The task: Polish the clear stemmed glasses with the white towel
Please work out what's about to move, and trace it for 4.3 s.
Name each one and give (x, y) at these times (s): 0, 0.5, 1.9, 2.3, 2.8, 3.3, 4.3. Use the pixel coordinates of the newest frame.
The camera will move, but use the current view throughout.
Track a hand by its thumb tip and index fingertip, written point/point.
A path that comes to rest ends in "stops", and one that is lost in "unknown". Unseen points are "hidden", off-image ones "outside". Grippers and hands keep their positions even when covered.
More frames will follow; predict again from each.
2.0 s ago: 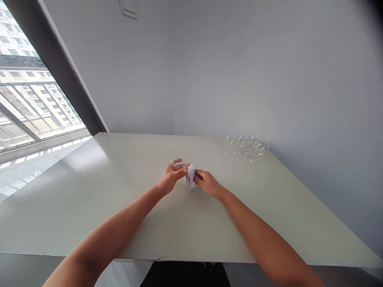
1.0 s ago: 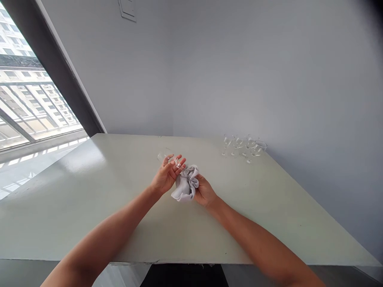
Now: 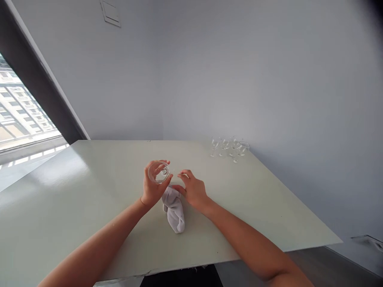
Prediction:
white towel: (174, 210) (174, 210) (172, 202) (179, 177) (173, 177) (145, 153) (66, 180)
clear stemmed glass: (160, 171) (215, 153) (225, 154) stops
left hand: (173, 176)/(160, 164) (184, 190)/(182, 171) (162, 201)/(170, 192) (160, 159)/(168, 160) (181, 188)/(179, 174) (152, 158)/(149, 152) (80, 182)/(72, 175)
right hand: (174, 186)/(175, 177) (206, 160)/(205, 161) (184, 213)/(182, 209) (194, 197)/(186, 193) (188, 198)/(185, 201) (190, 199)/(187, 204) (188, 200)/(184, 205)

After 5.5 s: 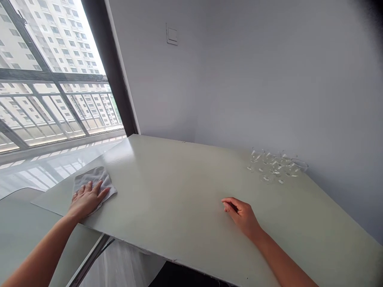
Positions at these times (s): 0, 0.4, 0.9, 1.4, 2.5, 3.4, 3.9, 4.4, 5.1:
white towel: (94, 187) (181, 214) (211, 213) (223, 163) (312, 218) (245, 219) (228, 205) (261, 227) (261, 227)
clear stemmed glass: (253, 159) (253, 159) (253, 159) (253, 159) (253, 159) (253, 159) (253, 159) (253, 159) (216, 147)
left hand: (109, 189)/(103, 180) (183, 231)/(189, 209) (202, 197)/(204, 188) (200, 193)/(200, 188) (203, 196)/(201, 190) (204, 197)/(203, 192) (205, 193)/(205, 190) (248, 165)/(243, 157) (218, 148)/(216, 148)
right hand: (226, 204)/(222, 205) (227, 203)/(223, 204) (206, 215)/(207, 196) (215, 161)/(221, 155) (301, 214)/(307, 204) (236, 219)/(233, 207) (222, 208)/(222, 198) (255, 187)/(255, 197) (273, 182)/(272, 182)

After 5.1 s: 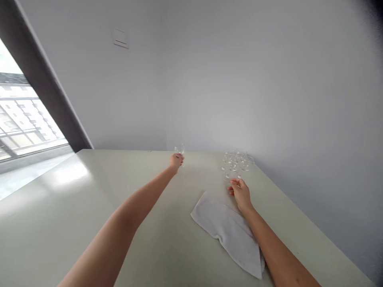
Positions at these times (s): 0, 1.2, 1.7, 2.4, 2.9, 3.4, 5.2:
clear stemmed glass: (229, 167) (229, 167) (220, 167) (104, 167) (104, 163) (105, 160) (105, 160)
clear stemmed glass: (180, 155) hidden (91, 169) stops
clear stemmed glass: (226, 160) (226, 160) (226, 160) (226, 160) (226, 160) (227, 162) (86, 179)
right hand: (231, 181)/(231, 181) (231, 183)/(234, 177) (212, 173)/(214, 167) (195, 195)/(194, 185) (225, 191)/(226, 184) (221, 168)/(225, 162) unknown

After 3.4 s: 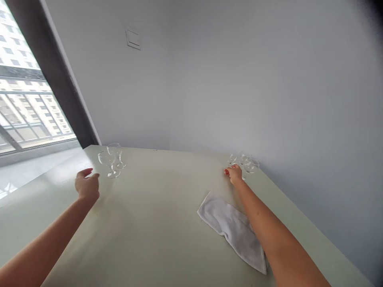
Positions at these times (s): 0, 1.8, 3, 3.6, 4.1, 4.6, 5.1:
clear stemmed glass: (233, 163) (97, 173) stops
wide clear stemmed glass: (247, 167) hidden (84, 190) stops
small clear stemmed glass: (254, 165) (254, 165) (254, 165) (243, 162) (202, 169) (145, 188) (117, 185)
left hand: (99, 174)/(92, 169) (101, 184)/(90, 179) (100, 191)/(101, 195) (96, 199)/(95, 189) (78, 203)/(69, 197) (158, 194)/(157, 186) (127, 183)/(122, 179)

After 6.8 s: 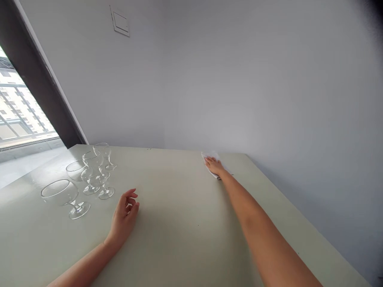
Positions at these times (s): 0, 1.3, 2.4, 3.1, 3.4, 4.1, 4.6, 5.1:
white towel: (212, 164) (158, 215) (232, 208) (208, 212) (213, 226) (195, 205) (163, 246) (167, 240)
small clear stemmed glass: (103, 183) (103, 183) (103, 183) (101, 182) (104, 182) (167, 188) (166, 199) (170, 200)
left hand: (137, 203)/(136, 192) (137, 203)/(137, 192) (132, 206)/(133, 195) (109, 187)/(94, 182) (114, 182)/(110, 180) (170, 199)/(161, 181) (169, 206)/(164, 187) (171, 208)/(168, 190)
right hand: (206, 163)/(205, 158) (148, 222)/(146, 206) (221, 207)/(223, 196) (211, 201)/(208, 199) (214, 200)/(208, 201) (199, 193)/(197, 177) (176, 218)/(164, 203) (175, 219)/(170, 214)

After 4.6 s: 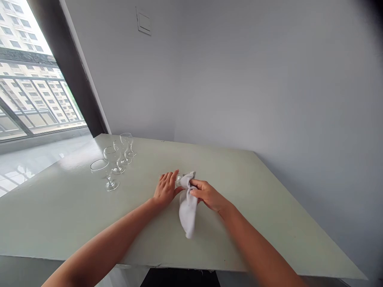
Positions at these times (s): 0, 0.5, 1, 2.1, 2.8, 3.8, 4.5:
white towel: (188, 205) (188, 205) (184, 195) (198, 202) (198, 199) (224, 171) hidden
small clear stemmed glass: (181, 181) (185, 182) (186, 181) (190, 193) (193, 187) (186, 184) (189, 177)
left hand: (184, 187)/(179, 172) (186, 188)/(183, 174) (182, 184)/(185, 172) (188, 191)/(189, 202) (188, 188)/(188, 189) (185, 189)/(181, 195) (184, 186)/(185, 174)
right hand: (192, 193)/(183, 182) (191, 195)/(186, 191) (186, 186)/(184, 187) (203, 204)/(200, 205) (199, 194)/(197, 194) (220, 184)/(213, 174) unknown

